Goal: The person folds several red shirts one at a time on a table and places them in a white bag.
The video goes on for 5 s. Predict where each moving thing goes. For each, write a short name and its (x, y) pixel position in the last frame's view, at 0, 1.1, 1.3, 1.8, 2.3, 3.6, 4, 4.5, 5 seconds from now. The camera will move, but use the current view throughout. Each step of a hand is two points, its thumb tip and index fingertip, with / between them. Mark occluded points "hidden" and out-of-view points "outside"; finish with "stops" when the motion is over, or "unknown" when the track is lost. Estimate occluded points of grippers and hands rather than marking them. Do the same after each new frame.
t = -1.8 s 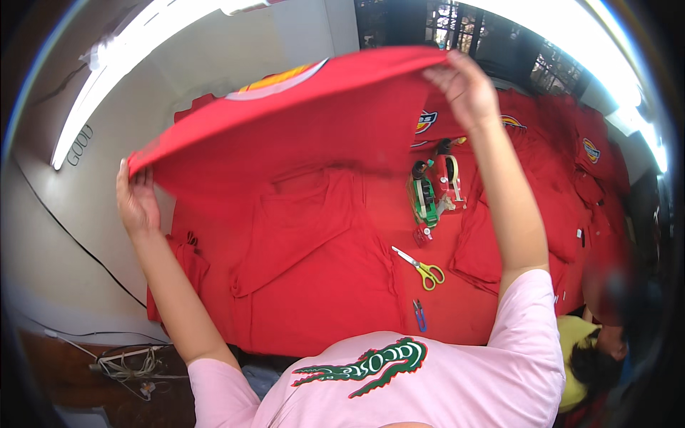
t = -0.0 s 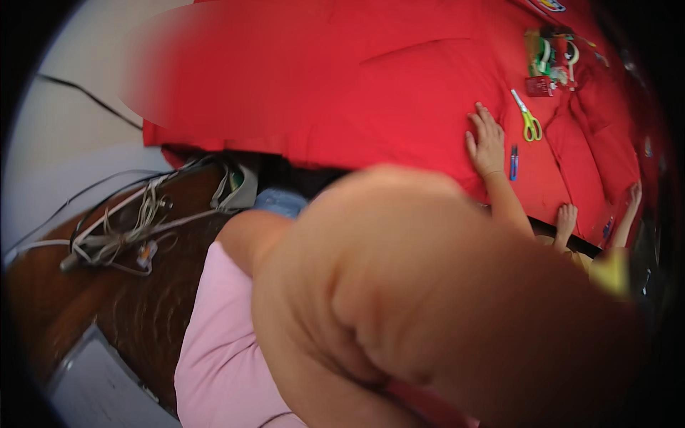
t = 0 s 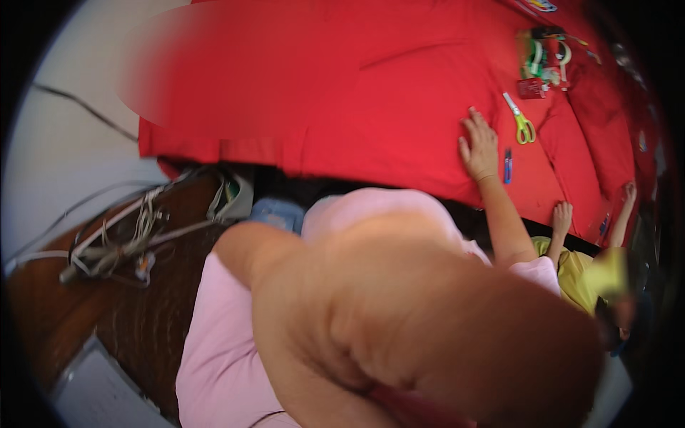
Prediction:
red sleeveless Dickies shirt: (385, 91) (385, 91) (385, 91) (403, 94) (395, 110) (399, 90) (386, 98) (406, 94) (454, 65)
blue thread snips: (508, 166) (508, 166) (505, 169) (496, 177) (502, 181) (487, 128) (490, 154) (517, 129) (562, 131)
left hand: outside (527, 321)/(522, 296) (487, 109)/(481, 109) (456, 37)/(437, 32) (395, 129)/(391, 125) outside/(334, 27) (262, 47)/(280, 75) (256, 29)/(335, 17) unknown
right hand: (463, 137)/(466, 119) (461, 141)/(463, 124) (492, 157)/(500, 145) (494, 169)/(497, 158) (498, 186)/(502, 177) (484, 132)/(487, 121) (479, 151)/(484, 141) (505, 123)/(501, 125) (551, 124)/(552, 129)

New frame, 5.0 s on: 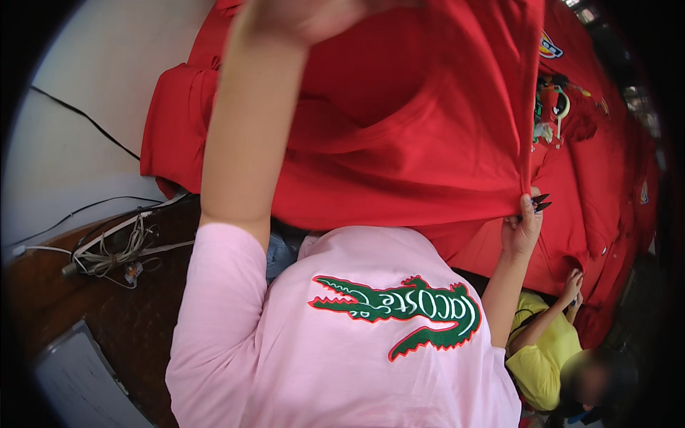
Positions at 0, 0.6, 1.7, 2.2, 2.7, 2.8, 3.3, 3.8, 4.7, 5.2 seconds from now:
red sleeveless Dickies shirt: (412, 134) (378, 155) (399, 170) (406, 171) (379, 159) (366, 153) (370, 158) (389, 174) (378, 125) (377, 118)
blue thread snips: (535, 204) (493, 165) (528, 178) (533, 183) (522, 174) (519, 173) (471, 203) (579, 225) (476, 219) (500, 196)
right hand: (525, 195)/(526, 199) (480, 154)/(481, 152) (529, 155)/(530, 150) (528, 174)/(532, 164) (521, 159)/(523, 153) (515, 157)/(515, 147) (453, 195)/(456, 195) (567, 210)/(567, 192) (473, 218)/(479, 200) (492, 189)/(494, 181)

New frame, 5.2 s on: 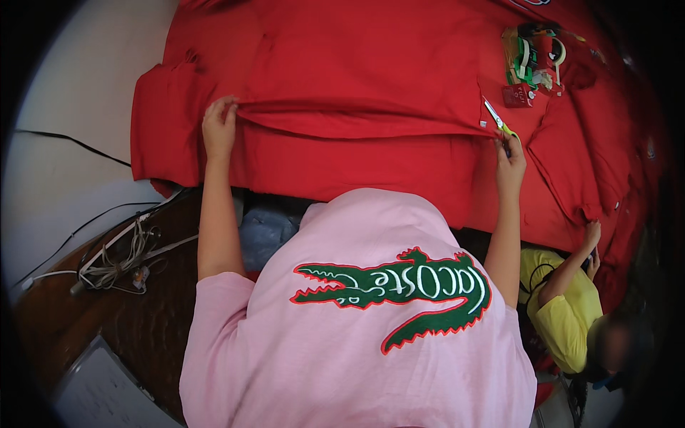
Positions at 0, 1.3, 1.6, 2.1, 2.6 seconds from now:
red sleeveless Dickies shirt: (364, 80) (365, 58) (372, 55) (371, 64) (366, 70)
left hand: (234, 106)/(233, 99) (291, 89)/(286, 93) (284, 75)/(282, 83) (293, 87)/(286, 95) (359, 96)/(347, 96)
right hand: (496, 141)/(497, 132) (458, 105)/(458, 102) (462, 106)/(465, 109) (470, 124)/(473, 128) (460, 127)/(467, 116)

